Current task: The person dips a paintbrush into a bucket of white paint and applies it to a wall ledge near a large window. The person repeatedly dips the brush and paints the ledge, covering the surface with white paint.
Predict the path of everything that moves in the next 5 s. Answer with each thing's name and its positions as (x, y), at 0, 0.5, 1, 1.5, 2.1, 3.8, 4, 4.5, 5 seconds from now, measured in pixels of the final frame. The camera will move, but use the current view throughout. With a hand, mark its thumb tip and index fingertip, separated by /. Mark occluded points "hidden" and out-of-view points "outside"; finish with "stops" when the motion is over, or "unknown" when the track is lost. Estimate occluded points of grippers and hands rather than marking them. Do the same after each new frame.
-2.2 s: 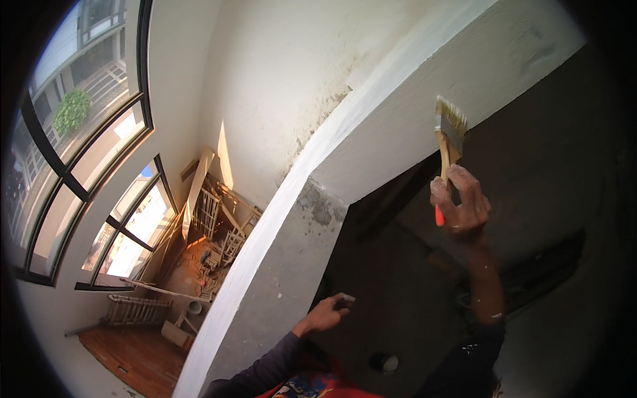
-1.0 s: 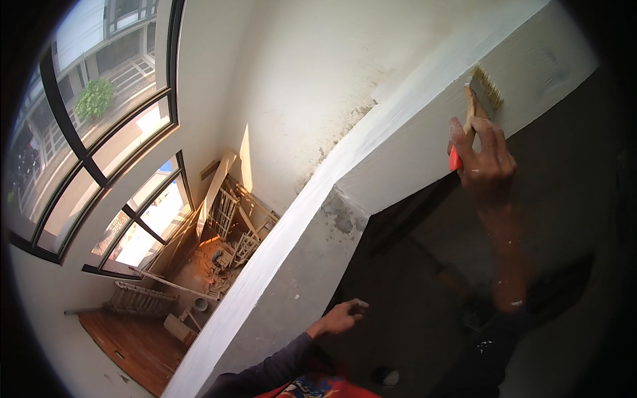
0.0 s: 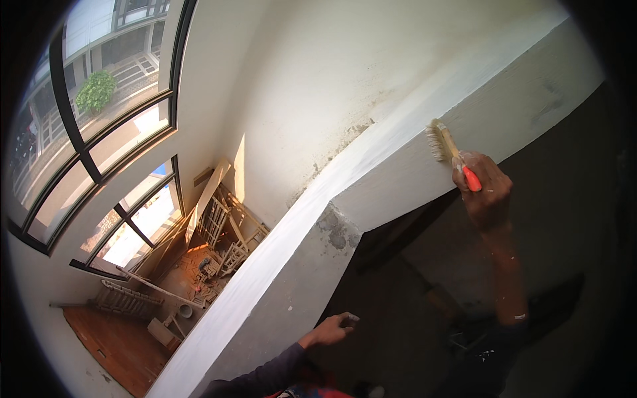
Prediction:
wooden paintbrush with red-tipped handle: (454, 154) (567, 64) (504, 133) (589, 140) (599, 147) (370, 202) (458, 160) (461, 153) (343, 227)
right hand: (458, 161)/(464, 159) (560, 74)/(562, 57) (508, 144)/(513, 141) (607, 148)/(602, 142) (608, 153)/(610, 149) (375, 213)/(375, 206) (465, 162)/(471, 154) (449, 178)/(447, 167) (344, 244)/(346, 236)

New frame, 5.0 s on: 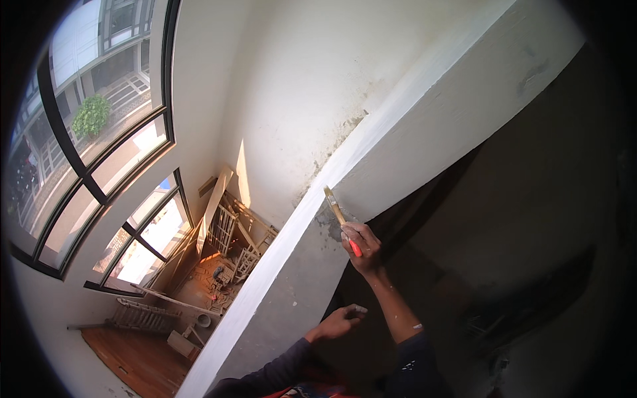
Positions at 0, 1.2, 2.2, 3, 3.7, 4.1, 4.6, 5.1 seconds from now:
wooden paintbrush with red-tipped handle: (340, 219) (366, 220) (371, 223) (442, 193) (374, 225) (501, 146) (364, 204) (403, 168)
right hand: (343, 237)/(344, 228) (373, 232)/(367, 222) (379, 235)/(374, 228) (449, 214)/(447, 208) (378, 241)/(374, 234) (499, 171)/(499, 160) (361, 225)/(354, 216) (408, 181)/(409, 173)

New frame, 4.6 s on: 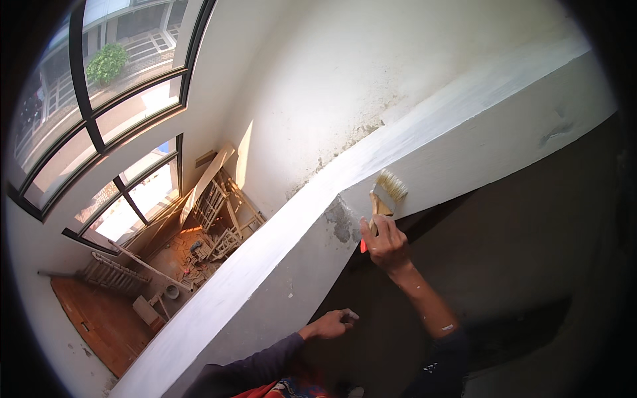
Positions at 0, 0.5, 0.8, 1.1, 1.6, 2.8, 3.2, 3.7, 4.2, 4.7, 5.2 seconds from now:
wooden paintbrush with red-tipped handle: (379, 210) (427, 185) (492, 157) (376, 204) (447, 170) (419, 200) (549, 178) (497, 170) (555, 116) (438, 229) (417, 303)
left hand: (350, 325)/(356, 317) (350, 322)/(356, 315) (351, 324)/(357, 316) (350, 322)/(355, 314) (347, 322)/(354, 314) (354, 321)/(359, 313) (350, 322)/(355, 315) (345, 319)/(350, 313) (345, 318)/(350, 313) (344, 319)/(349, 312) (335, 321)/(342, 313)
right hand: (371, 230)/(367, 220) (429, 198)/(432, 191) (480, 177)/(482, 166) (369, 221)/(364, 211) (447, 176)/(458, 175) (424, 210)/(429, 206) (546, 196)/(552, 192) (498, 181)/(506, 182) (548, 133)/(548, 124) (444, 236)/(450, 231) (434, 312)/(427, 311)

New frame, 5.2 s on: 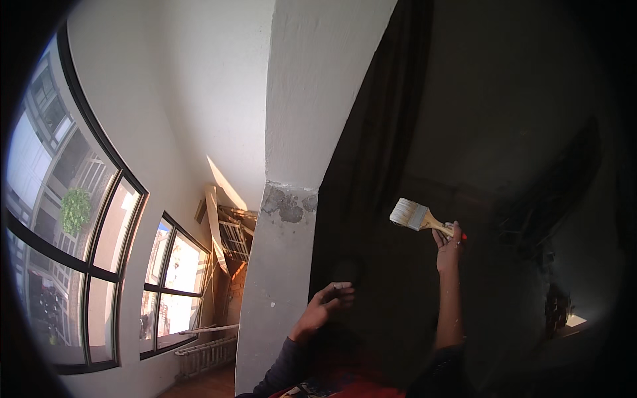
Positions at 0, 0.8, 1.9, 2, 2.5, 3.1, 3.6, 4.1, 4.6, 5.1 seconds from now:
wooden paintbrush with red-tipped handle: (431, 222) (359, 279) (363, 282) (362, 282) (357, 283) (360, 286) (378, 275) (424, 263) (519, 98) outside
left hand: (342, 299)/(349, 285) (293, 280)/(264, 271) (268, 274)/(245, 266) (267, 274)/(244, 266) (265, 272)/(244, 265) (260, 275)/(241, 267) (265, 285)/(247, 277) (288, 297)/(279, 287) (304, 281)/(299, 271) (302, 279)/(300, 270)
right hand: (454, 222)/(448, 223) (361, 284)/(361, 284) (367, 294)/(368, 291) (366, 294)/(367, 291) (361, 295)/(362, 292) (365, 290)/(363, 292) (386, 279)/(385, 280) (449, 252)/(445, 255) (563, 105)/(552, 104) unknown

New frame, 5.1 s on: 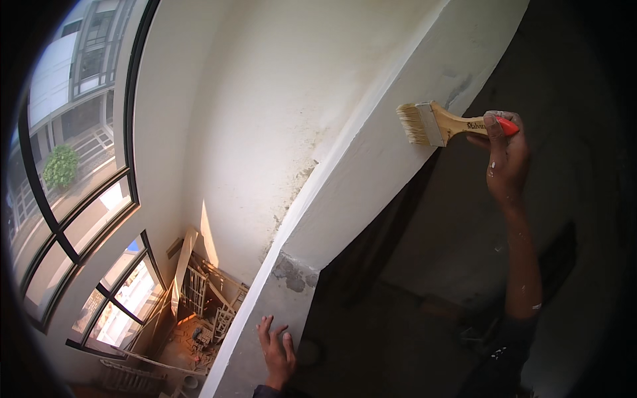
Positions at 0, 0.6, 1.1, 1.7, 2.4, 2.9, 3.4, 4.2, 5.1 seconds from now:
wooden paintbrush with red-tipped handle: (454, 124) (368, 193) (428, 143) (336, 255) (430, 167) (347, 235) (452, 101) (368, 158) (379, 162)
right hand: (491, 117)/(489, 116) (362, 219)/(369, 216) (438, 149)/(451, 144) (336, 273)/(341, 271) (423, 193)/(434, 188) (351, 248)/(360, 240) (459, 105)/(469, 98) (391, 165)/(393, 163) (368, 191)/(368, 184)

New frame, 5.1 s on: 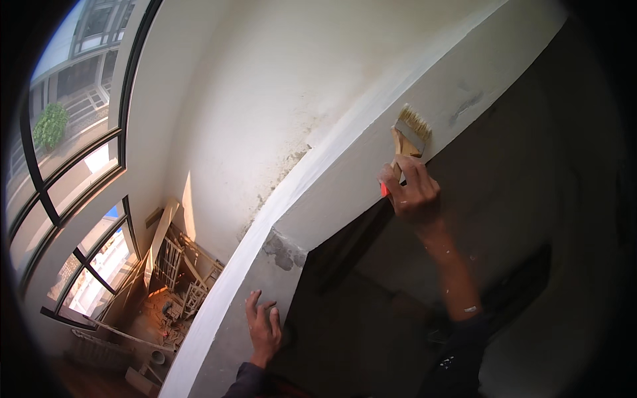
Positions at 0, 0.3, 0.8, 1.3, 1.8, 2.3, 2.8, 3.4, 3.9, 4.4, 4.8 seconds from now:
wooden paintbrush with red-tipped handle: (405, 149) (316, 232) (448, 110) (324, 205) (375, 186) (410, 152) (312, 233) (390, 216) (403, 183) (356, 214) (440, 135)
right hand: (390, 174)/(392, 167) (309, 253)/(313, 244) (455, 117)/(462, 111) (315, 235)/(311, 227) (385, 191)/(390, 181) (400, 179)/(399, 168) (315, 253)/(317, 246) (396, 242)/(400, 236) (390, 208)/(393, 202) (360, 229)/(367, 222) (434, 160)/(437, 152)

